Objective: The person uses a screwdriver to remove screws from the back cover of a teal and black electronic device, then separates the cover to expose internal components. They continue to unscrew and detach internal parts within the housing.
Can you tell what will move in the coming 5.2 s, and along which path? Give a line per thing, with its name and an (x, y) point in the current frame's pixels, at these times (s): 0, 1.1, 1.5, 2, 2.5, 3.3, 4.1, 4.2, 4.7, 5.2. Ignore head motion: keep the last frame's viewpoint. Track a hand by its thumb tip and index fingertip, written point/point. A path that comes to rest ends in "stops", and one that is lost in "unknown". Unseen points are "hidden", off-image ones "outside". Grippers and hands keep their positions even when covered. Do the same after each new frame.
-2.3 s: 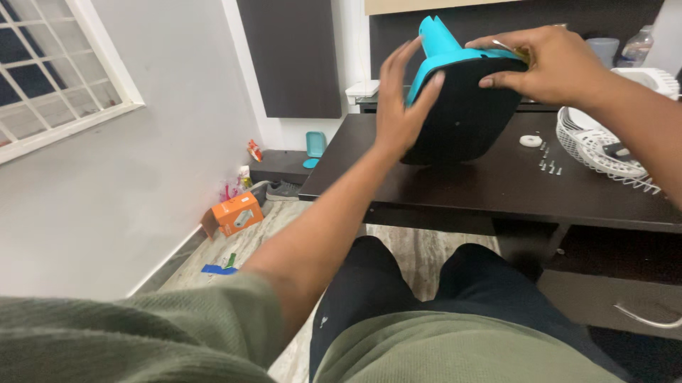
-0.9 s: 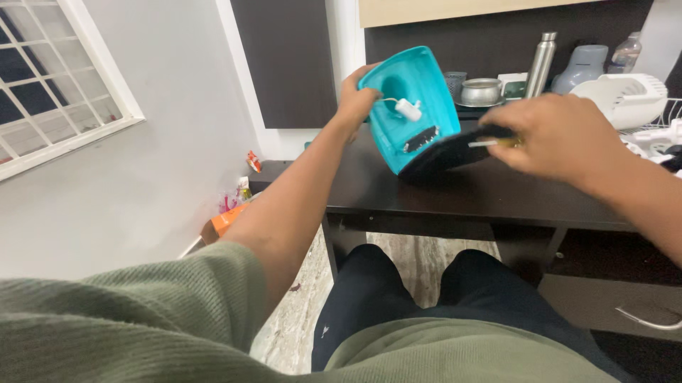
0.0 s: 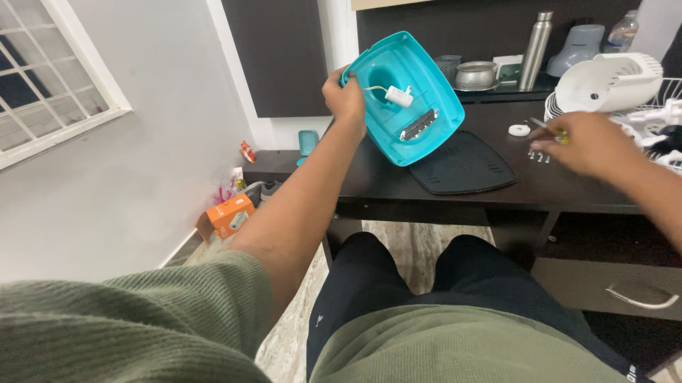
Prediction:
teal plastic fan base housing: (404, 99) (404, 99) (403, 99) (395, 100) (384, 94) (385, 101) (395, 101) (396, 100) (401, 101) (406, 103)
black base cover plate: (464, 165) (464, 165) (464, 165) (464, 165) (453, 158) (484, 152) (489, 147) (488, 148) (491, 154) (491, 154)
yellow-handled screwdriver: (552, 132) (537, 140) (526, 124) (503, 137) (488, 182) (526, 176) (526, 172) (524, 172) (523, 144) (468, 117)
small silver screw: hidden hidden (507, 148) (474, 158) (514, 151) stops
left hand: (351, 75)/(352, 69) (363, 104)/(350, 97) (361, 103)/(349, 98) (349, 99)/(347, 101) (334, 101)/(333, 103) (338, 96)/(337, 96) (364, 94)/(351, 92) (373, 96)/(356, 93) (389, 116)/(361, 94) (388, 126)/(364, 92)
right hand: (533, 151)/(540, 141) (545, 159)/(540, 154) (510, 150)/(510, 145) (494, 158)/(485, 151) (470, 194)/(468, 180) (506, 191)/(509, 177) (505, 186)/(514, 174) (504, 185)/(514, 174) (508, 164)/(513, 148) (471, 139)/(461, 112)

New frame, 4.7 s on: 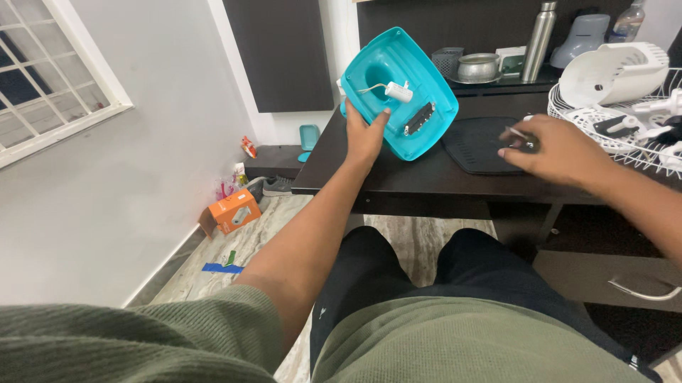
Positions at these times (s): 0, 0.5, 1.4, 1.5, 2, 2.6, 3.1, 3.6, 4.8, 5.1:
yellow-handled screwdriver: (523, 136) (468, 109) (438, 132) (438, 135) (436, 134) (429, 126) (422, 128) (428, 120) (419, 123) (421, 122)
left hand: (387, 110)/(359, 87) (387, 119)/(361, 85) (401, 139)/(391, 107) (401, 137)/(391, 106) (402, 134)/(390, 106) (396, 135)/(389, 107) (392, 135)/(387, 111) (388, 130)/(391, 120) (389, 131)/(392, 126) (394, 120)/(396, 119)
right hand: (508, 157)/(513, 141) (470, 131)/(461, 105) (442, 140)/(436, 129) (440, 141)/(434, 130) (438, 142)/(432, 131) (419, 131)/(427, 126) (435, 129)/(416, 121) (419, 127)/(419, 120) (410, 134)/(411, 124) (413, 132)/(418, 126)

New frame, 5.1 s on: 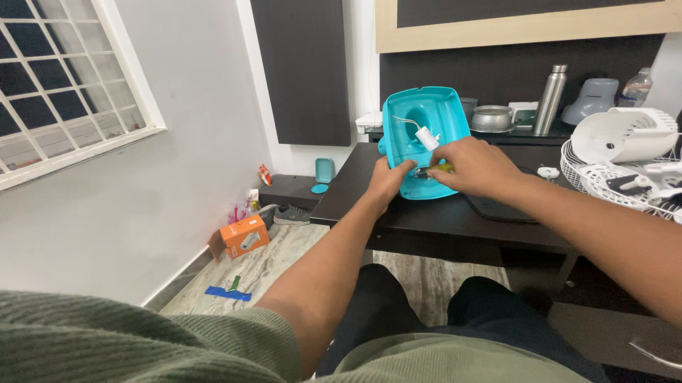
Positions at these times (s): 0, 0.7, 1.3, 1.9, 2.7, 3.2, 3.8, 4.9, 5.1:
yellow-handled screwdriver: (439, 168) (437, 168) (435, 171) (436, 172) (438, 171) (440, 171) (441, 171) (497, 172) (540, 156)
left hand: (413, 163)/(414, 163) (409, 169)/(411, 165) (408, 169)/(411, 166) (409, 169)/(410, 165) (416, 174)/(412, 144) (416, 182)/(415, 169) (417, 183)/(416, 171) (416, 168)/(409, 165) (452, 174)/(452, 167)
right hand: (432, 176)/(436, 171) (425, 176)/(441, 171) (427, 180)/(432, 171) (424, 179)/(438, 170) (429, 174)/(433, 168) (435, 180)/(440, 169) (435, 178)/(437, 171) (484, 178)/(482, 176) (525, 159)/(521, 160)

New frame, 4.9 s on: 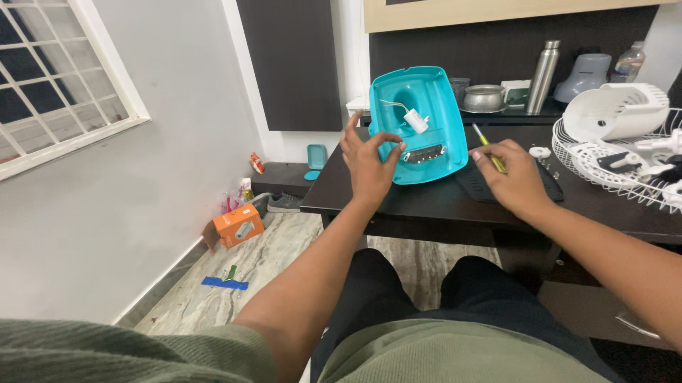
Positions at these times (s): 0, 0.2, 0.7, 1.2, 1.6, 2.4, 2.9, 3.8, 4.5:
yellow-handled screwdriver: (489, 149) (534, 130) (559, 133) (552, 131) (544, 141) (467, 156) (468, 158) (467, 160) (462, 158)
small silver screw: (403, 147) hidden hidden hidden (502, 179) hidden hidden hidden hidden
left hand: (405, 148)/(398, 146) (442, 153)/(443, 146) (495, 178)/(502, 175) (495, 178)/(502, 172) (467, 152)/(471, 135) (420, 159)/(430, 147) (431, 161)/(429, 145) (424, 167)/(432, 145) (429, 173)/(432, 143)
right hand: (476, 156)/(474, 153) (518, 135)/(514, 135) (541, 140)/(537, 138) (533, 140)/(531, 142) (531, 147)/(523, 138) (456, 156)/(459, 147) (456, 156)/(462, 151) (453, 157)/(459, 152) (453, 164)/(452, 152)

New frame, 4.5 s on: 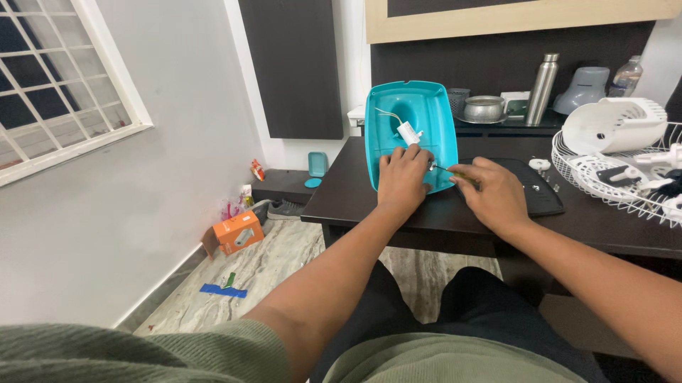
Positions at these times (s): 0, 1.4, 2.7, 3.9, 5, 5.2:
right hand: (452, 180)/(450, 169) (453, 177)/(461, 178) (450, 184)/(454, 173) (451, 174)/(459, 171) (449, 175)/(457, 169) (448, 180)/(447, 167)

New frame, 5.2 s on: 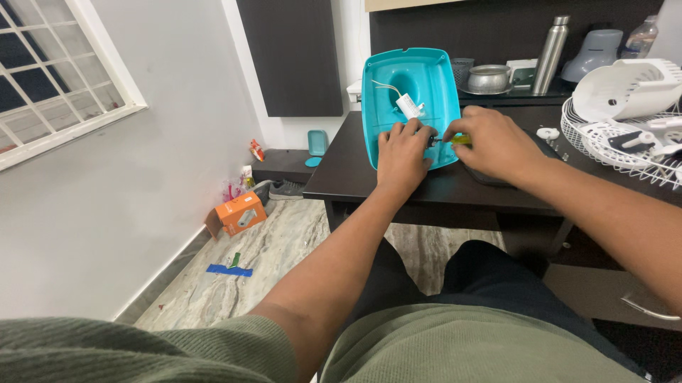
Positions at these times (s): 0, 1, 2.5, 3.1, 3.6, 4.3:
yellow-handled screwdriver: (456, 139) (458, 138) (461, 140) (463, 151) (525, 140) (539, 139)
left hand: (428, 163)/(435, 134) (426, 163)/(434, 135) (429, 158)/(438, 136) (430, 146)/(437, 143) (440, 145)/(437, 140) (492, 157)/(498, 153)
right hand: (451, 150)/(449, 137) (450, 143)/(464, 134) (451, 147)/(454, 138) (458, 161)/(451, 151) (518, 146)/(514, 136) (536, 144)/(533, 132)

